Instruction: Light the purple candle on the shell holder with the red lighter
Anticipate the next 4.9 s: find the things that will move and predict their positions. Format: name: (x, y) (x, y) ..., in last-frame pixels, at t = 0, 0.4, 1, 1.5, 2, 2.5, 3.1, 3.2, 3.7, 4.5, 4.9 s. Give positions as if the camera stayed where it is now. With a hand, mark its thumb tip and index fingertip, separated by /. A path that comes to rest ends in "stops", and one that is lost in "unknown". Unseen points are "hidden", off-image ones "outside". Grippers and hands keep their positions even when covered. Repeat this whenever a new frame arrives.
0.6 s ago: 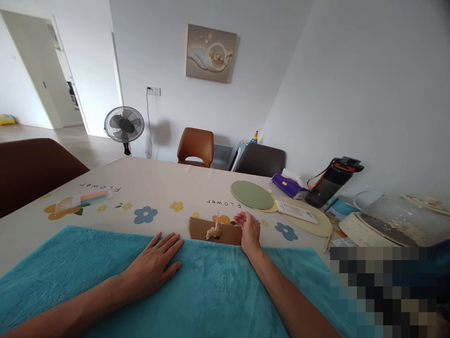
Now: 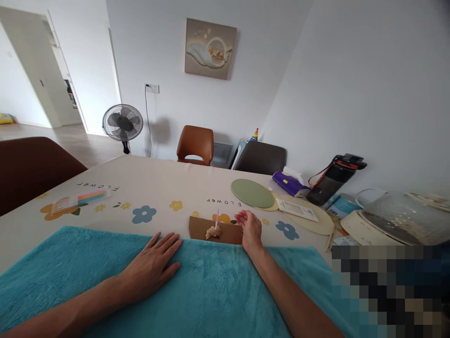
right hand: (246, 211)/(242, 211) (247, 211)/(242, 211) (246, 211)/(242, 211) (246, 210)/(242, 211) (247, 211)/(242, 211) (246, 211)/(242, 212) (253, 211)/(242, 209) (254, 211)/(243, 208) (256, 211)/(247, 208) (250, 209)/(248, 212) (243, 209)/(242, 211)

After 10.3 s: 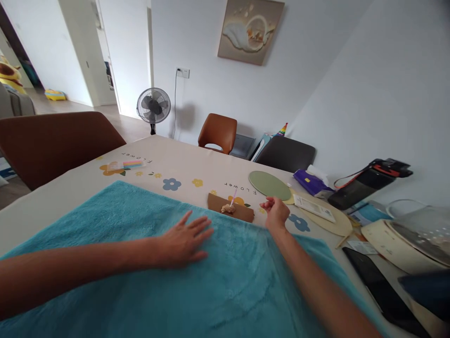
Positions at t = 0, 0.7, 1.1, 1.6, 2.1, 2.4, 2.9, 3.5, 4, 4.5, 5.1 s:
red lighter: hidden hidden outside outside outside outside (333, 290) (256, 196) (244, 193) stops
left hand: (208, 256)/(216, 232) outside outside/(252, 316) (228, 316)/(243, 310) (225, 320)/(243, 313) (224, 321)/(241, 313) (223, 315)/(241, 310) (220, 176)/(223, 176) (224, 175)/(231, 177) stops
right hand: (271, 196)/(267, 199) (235, 250)/(233, 228) (250, 283)/(239, 278) outside/(311, 320) outside/(365, 333) outside/(377, 329) (312, 278)/(318, 285) (257, 183)/(250, 199) (248, 185)/(246, 198) (245, 188)/(244, 201) (246, 186)/(244, 201)

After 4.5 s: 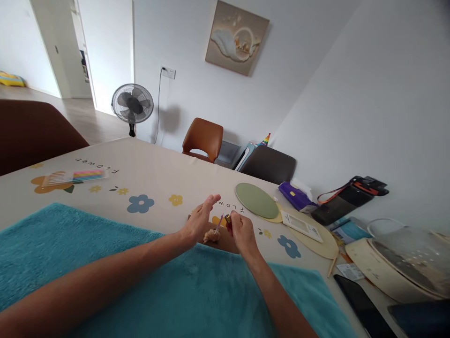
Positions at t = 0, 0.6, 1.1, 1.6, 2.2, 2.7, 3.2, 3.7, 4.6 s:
red lighter: (229, 223) (228, 221) (229, 221) (230, 220) (250, 220) (254, 221) (258, 221) stops
right hand: (232, 210)/(230, 228) (233, 209)/(231, 228) (234, 209)/(232, 227) (235, 209)/(233, 226) (262, 206)/(249, 218) (264, 209)/(254, 221) stops

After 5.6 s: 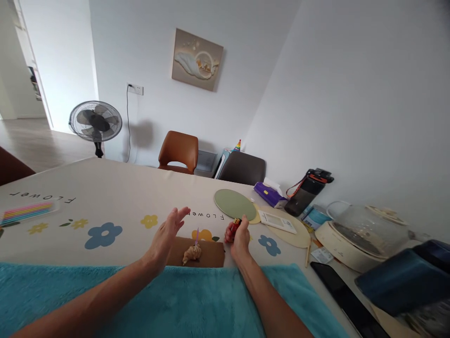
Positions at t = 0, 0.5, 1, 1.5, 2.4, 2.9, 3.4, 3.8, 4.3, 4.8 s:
red lighter: (235, 226) (228, 226) (214, 230) (206, 230) (221, 225) (234, 227) (237, 226) (239, 226) (237, 225) (229, 225)
right hand: (243, 216)/(232, 227) (232, 212)/(223, 225) (217, 211)/(211, 234) (209, 215)/(208, 238) (226, 209)/(216, 228) (242, 214)/(233, 225) (246, 215)/(236, 225) (247, 215)/(237, 224) (244, 214)/(234, 224) (233, 213)/(224, 227)

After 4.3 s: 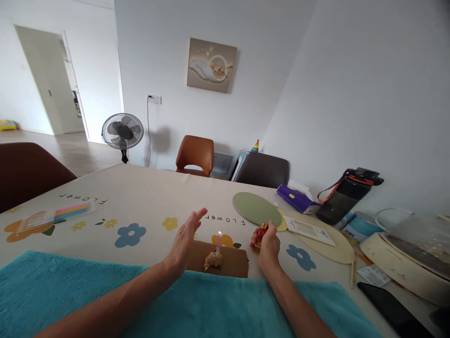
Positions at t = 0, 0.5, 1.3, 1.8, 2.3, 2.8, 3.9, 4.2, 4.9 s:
red lighter: (262, 233) (252, 233) (256, 234) (254, 233) (244, 236) (240, 237) (229, 238) stops
left hand: (193, 213)/(205, 209) (196, 215)/(209, 213) (193, 219)/(204, 217) (195, 222)/(205, 217) (195, 222)/(205, 217) (194, 222)/(205, 217) (195, 219)/(207, 214) stops
right hand: (270, 221)/(258, 231) (257, 220)/(248, 235) (263, 221)/(253, 233) (259, 220)/(250, 233) (248, 219)/(239, 238) (244, 219)/(233, 238) (231, 222)/(230, 247) (231, 224)/(229, 246) (230, 227)/(231, 248)

